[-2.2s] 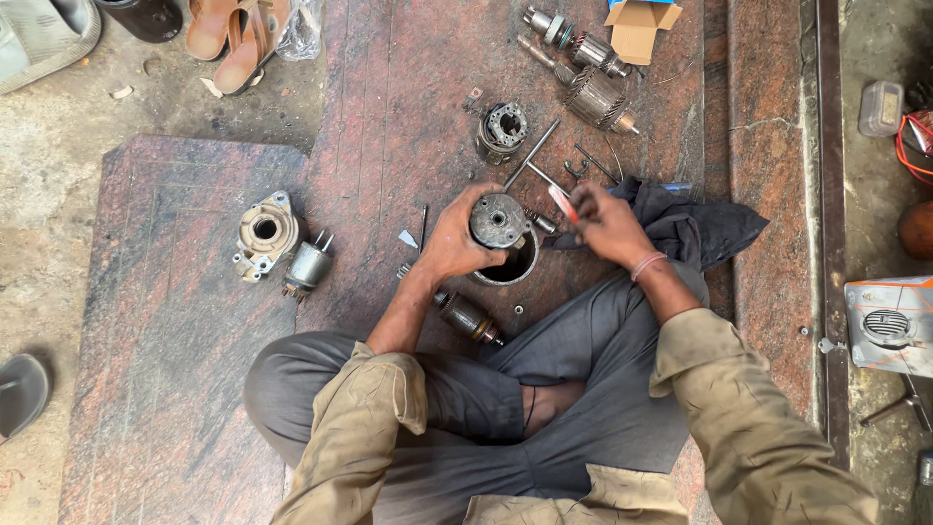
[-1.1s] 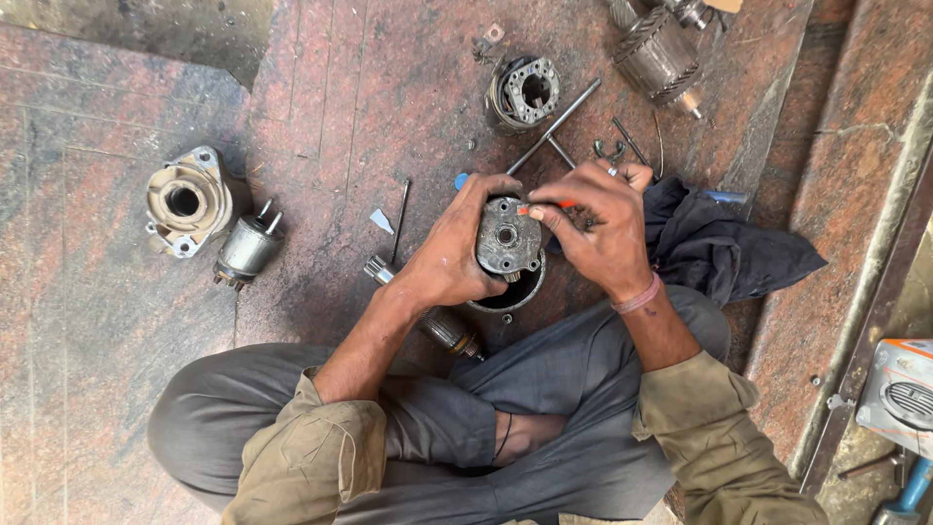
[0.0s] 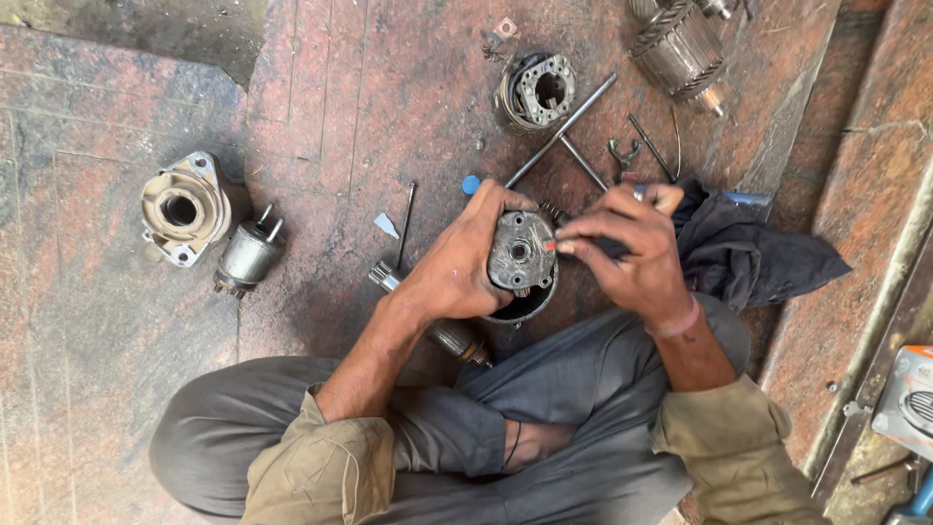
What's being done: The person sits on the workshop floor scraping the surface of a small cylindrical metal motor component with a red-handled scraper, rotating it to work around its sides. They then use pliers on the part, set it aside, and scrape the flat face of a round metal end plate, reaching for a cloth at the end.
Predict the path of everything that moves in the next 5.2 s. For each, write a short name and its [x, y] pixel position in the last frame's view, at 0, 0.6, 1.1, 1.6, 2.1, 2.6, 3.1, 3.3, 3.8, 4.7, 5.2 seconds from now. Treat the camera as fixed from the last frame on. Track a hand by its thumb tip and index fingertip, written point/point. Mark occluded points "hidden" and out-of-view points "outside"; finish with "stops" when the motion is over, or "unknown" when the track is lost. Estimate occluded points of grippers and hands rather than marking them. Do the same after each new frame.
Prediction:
round metal end plate: [520, 251] [519, 251] [517, 249] [518, 252] [520, 249] [518, 250] [511, 257] [509, 262] [506, 263] [508, 256] [512, 256]
red-handled scraper: [574, 244] [573, 236] [577, 209] [578, 225] [576, 241] [581, 228] [562, 224] [571, 260] [563, 248] [567, 235] [584, 257]
right hand: [558, 241]/[561, 229] [560, 230]/[563, 218] [557, 225]/[565, 213] [559, 225]/[562, 216] [559, 237]/[560, 225] [561, 224]/[567, 214] [547, 237]/[555, 225] [546, 261]/[553, 247] [534, 259]/[543, 250] [533, 249]/[548, 245] [543, 255]/[558, 254]

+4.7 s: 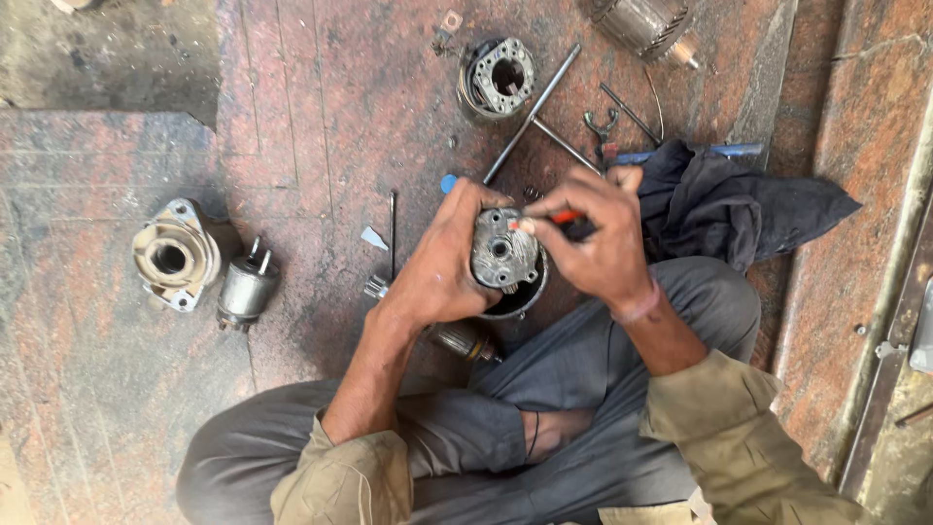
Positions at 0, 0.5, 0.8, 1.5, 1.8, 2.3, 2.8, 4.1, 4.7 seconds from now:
red-handled scraper: [557, 217] [578, 237] [579, 242] [579, 224] [567, 208] [570, 202] [579, 208] [585, 242] [592, 236]
right hand: [525, 237]/[540, 231] [537, 241]/[552, 238] [541, 243]/[554, 237] [547, 229]/[565, 228] [536, 223]/[551, 218] [537, 218]/[553, 214] [542, 217]/[550, 206] [551, 246]/[555, 235] [559, 234]/[566, 225]

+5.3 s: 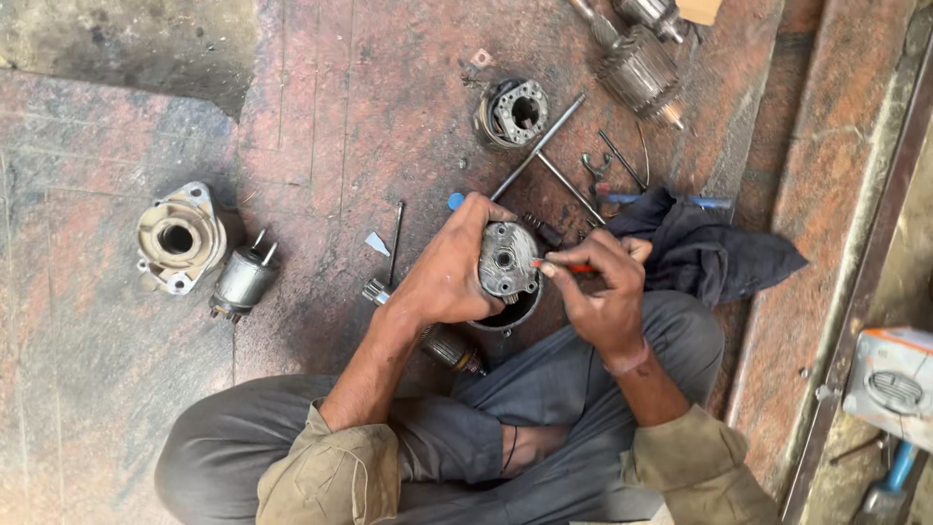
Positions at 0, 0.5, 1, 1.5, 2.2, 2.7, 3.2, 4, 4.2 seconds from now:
red-handled scraper: [574, 267] [569, 250] [568, 273] [560, 280] [557, 282] [566, 259] [565, 256] [562, 229] [565, 233]
right hand: [544, 261]/[555, 257] [536, 256]/[547, 255] [534, 266]/[545, 267] [531, 264]/[539, 267] [525, 262]/[538, 264] [535, 255]/[546, 259] [527, 255]/[541, 251] [525, 242]/[539, 232] [527, 244]/[541, 233]

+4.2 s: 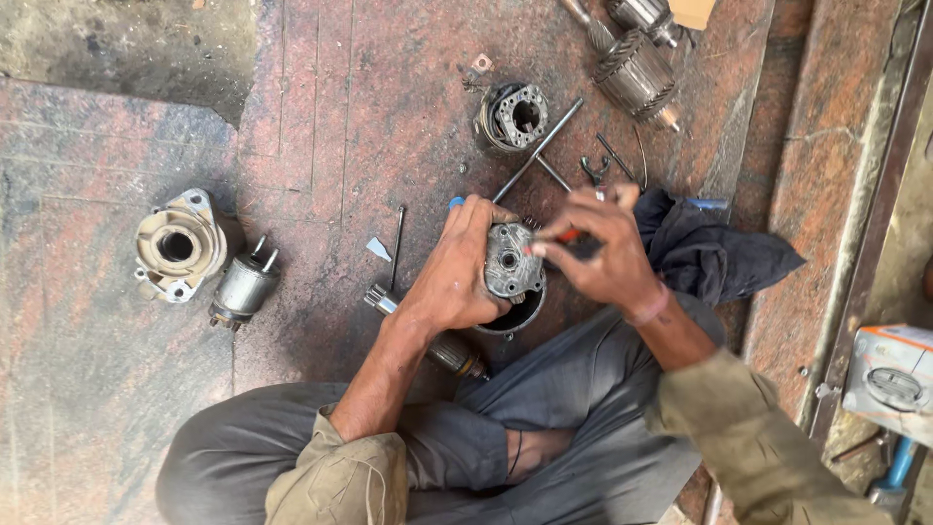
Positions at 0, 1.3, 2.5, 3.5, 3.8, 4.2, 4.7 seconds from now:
red-handled scraper: [566, 236] [562, 235] [573, 276] [573, 278] [577, 295] [689, 206] [674, 252]
dark cloth rag: [709, 252] [709, 252] [709, 252] [709, 252] [709, 252] [667, 244] [671, 259]
left hand: [504, 294]/[508, 220] [501, 298]/[500, 217] [505, 295]/[502, 218] [498, 293]/[492, 211] stops
right hand: [528, 247]/[541, 237] [528, 247]/[544, 242] [537, 274]/[552, 270] [572, 270]/[562, 250] [590, 260]/[560, 261] [670, 209]/[698, 209] [668, 280]/[694, 216]

